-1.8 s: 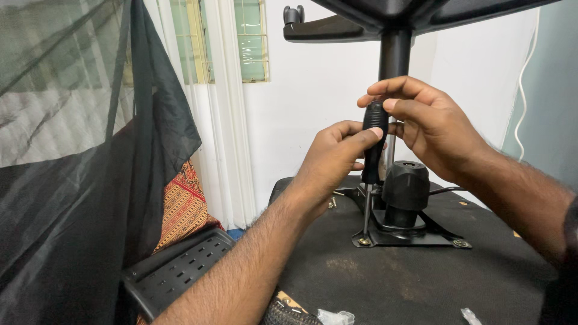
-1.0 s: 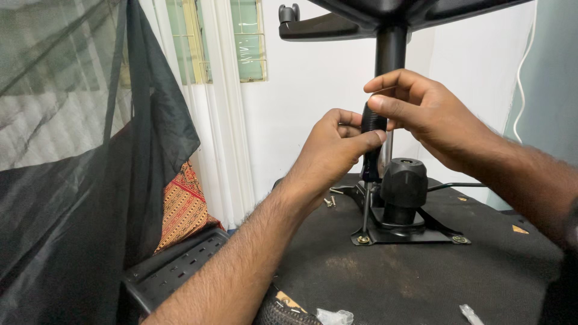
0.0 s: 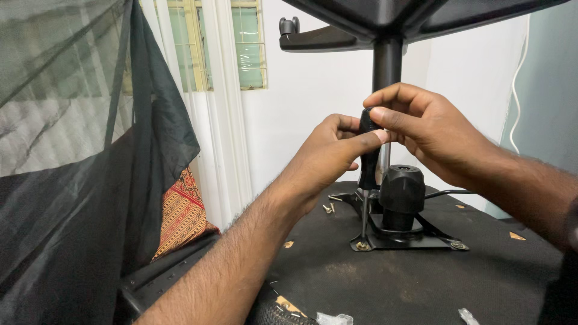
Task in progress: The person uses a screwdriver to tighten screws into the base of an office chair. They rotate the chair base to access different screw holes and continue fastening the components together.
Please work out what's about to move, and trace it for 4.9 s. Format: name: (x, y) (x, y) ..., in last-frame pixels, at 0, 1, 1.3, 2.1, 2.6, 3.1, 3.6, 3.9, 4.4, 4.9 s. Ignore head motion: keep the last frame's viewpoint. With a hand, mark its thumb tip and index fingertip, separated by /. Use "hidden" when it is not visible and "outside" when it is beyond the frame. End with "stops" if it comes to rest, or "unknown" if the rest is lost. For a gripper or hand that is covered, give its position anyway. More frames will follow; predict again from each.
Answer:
left hand: (382, 135)/(362, 130) (374, 138)/(355, 123) (387, 144)/(355, 124) (382, 137)/(358, 126) (382, 142)/(357, 122) (373, 139)/(359, 119) (372, 133)/(359, 117) (382, 142)/(356, 120) (373, 137)/(358, 118) (370, 133)/(356, 114)
right hand: (380, 113)/(366, 110) (387, 108)/(362, 111) (376, 110)/(368, 108) (378, 113)/(371, 107) (378, 110)/(371, 106) (388, 104)/(368, 108) (389, 107)/(367, 105) (381, 107)/(372, 103) (386, 103)/(372, 106) (393, 105)/(376, 97)

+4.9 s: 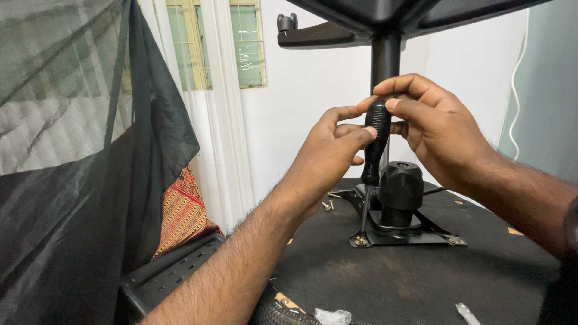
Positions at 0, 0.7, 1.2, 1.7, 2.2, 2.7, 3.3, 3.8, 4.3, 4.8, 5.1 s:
left hand: (370, 130)/(356, 111) (371, 127)/(357, 115) (380, 129)/(359, 116) (386, 138)/(359, 115) (376, 132)/(359, 115) (374, 127)/(358, 114) (377, 128)/(358, 115) (386, 135)/(358, 113) (377, 132)/(370, 126) (375, 124)/(368, 128) (383, 134)/(372, 131)

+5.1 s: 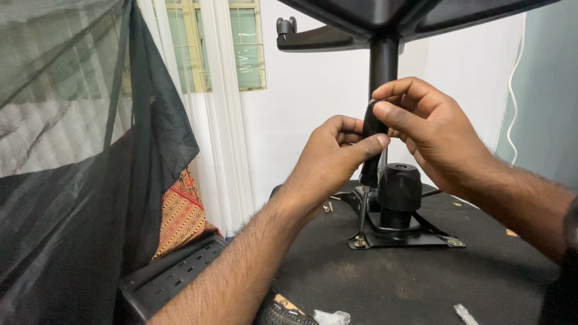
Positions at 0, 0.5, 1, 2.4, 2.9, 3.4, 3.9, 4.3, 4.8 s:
left hand: (381, 137)/(370, 134) (371, 131)/(372, 136) (375, 131)/(364, 132) (377, 131)/(368, 134) (385, 139)/(370, 137) (374, 138)/(373, 139) (371, 128)/(372, 136) (385, 138)/(370, 134) (372, 133)/(379, 143)

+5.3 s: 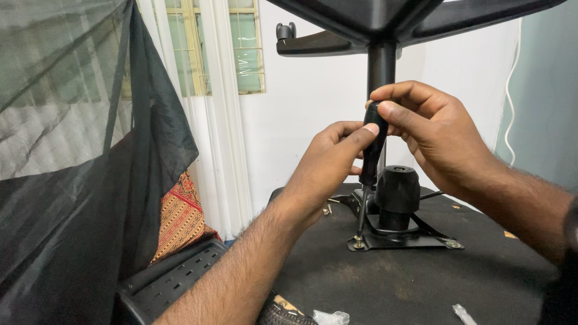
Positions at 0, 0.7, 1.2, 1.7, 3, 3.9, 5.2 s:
black-handled screwdriver: (369, 162) (369, 163) (365, 164) (362, 164) (378, 158) (385, 159) (390, 159)
brass screw: (358, 241) (358, 240) (356, 241) (358, 241) (363, 236) (370, 232) hidden
left hand: (371, 128)/(371, 134) (378, 133)/(373, 140) (381, 139)/(364, 137) (369, 141)/(367, 142) (365, 209)/(358, 205) (375, 240)/(362, 238) (323, 203)/(330, 204)
right hand: (386, 108)/(374, 101) (385, 108)/(375, 101) (376, 112)/(370, 100) (375, 110)/(366, 98) (399, 107)/(385, 89) (408, 105)/(396, 89) (415, 106)/(408, 92)

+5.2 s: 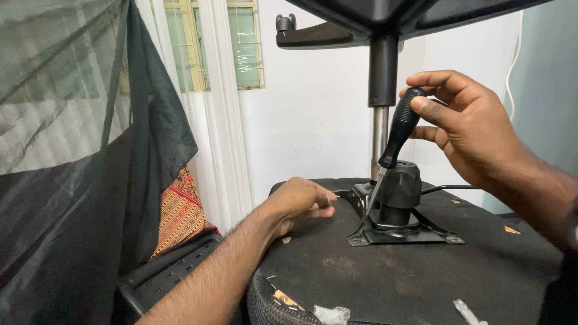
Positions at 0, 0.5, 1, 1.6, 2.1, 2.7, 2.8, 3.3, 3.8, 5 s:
black-handled screwdriver: (391, 154) (404, 160) (414, 159) (471, 163) (473, 172) stops
left hand: (323, 199)/(330, 201) (332, 221)/(335, 212) (330, 214)/(329, 216) (415, 166)/(409, 166) (483, 145)/(458, 137) (482, 153)/(467, 152) (483, 152)/(468, 152) (486, 153)/(463, 151) (479, 156)/(471, 157) (489, 161)/(455, 162)
right hand: (417, 102)/(409, 87) (433, 108)/(424, 94) (444, 104)/(437, 90) (486, 107)/(482, 91) (490, 122)/(482, 108) (495, 118)/(482, 108) (485, 123)/(478, 110) (481, 122)/(475, 109) (491, 117)/(472, 110) (476, 129)/(479, 113)

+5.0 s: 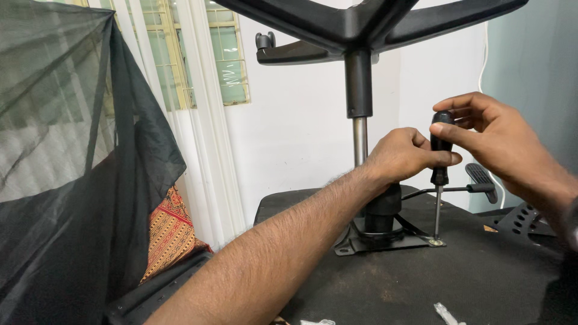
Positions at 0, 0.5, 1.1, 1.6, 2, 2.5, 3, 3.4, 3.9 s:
left hand: (456, 160)/(427, 162) (448, 146)/(441, 149) (452, 149)/(434, 152) (456, 146)/(435, 150) (449, 144)/(437, 143) (448, 148)/(439, 146) (452, 146)/(438, 150) (451, 150)/(440, 152) (445, 144)/(440, 143)
right hand: (441, 130)/(443, 116) (445, 129)/(441, 116) (451, 126)/(440, 114) (444, 123)/(440, 114) (448, 118)/(438, 113) (455, 119)/(441, 110) (443, 121)/(436, 110) (442, 119)/(437, 113) (453, 111)/(436, 112)

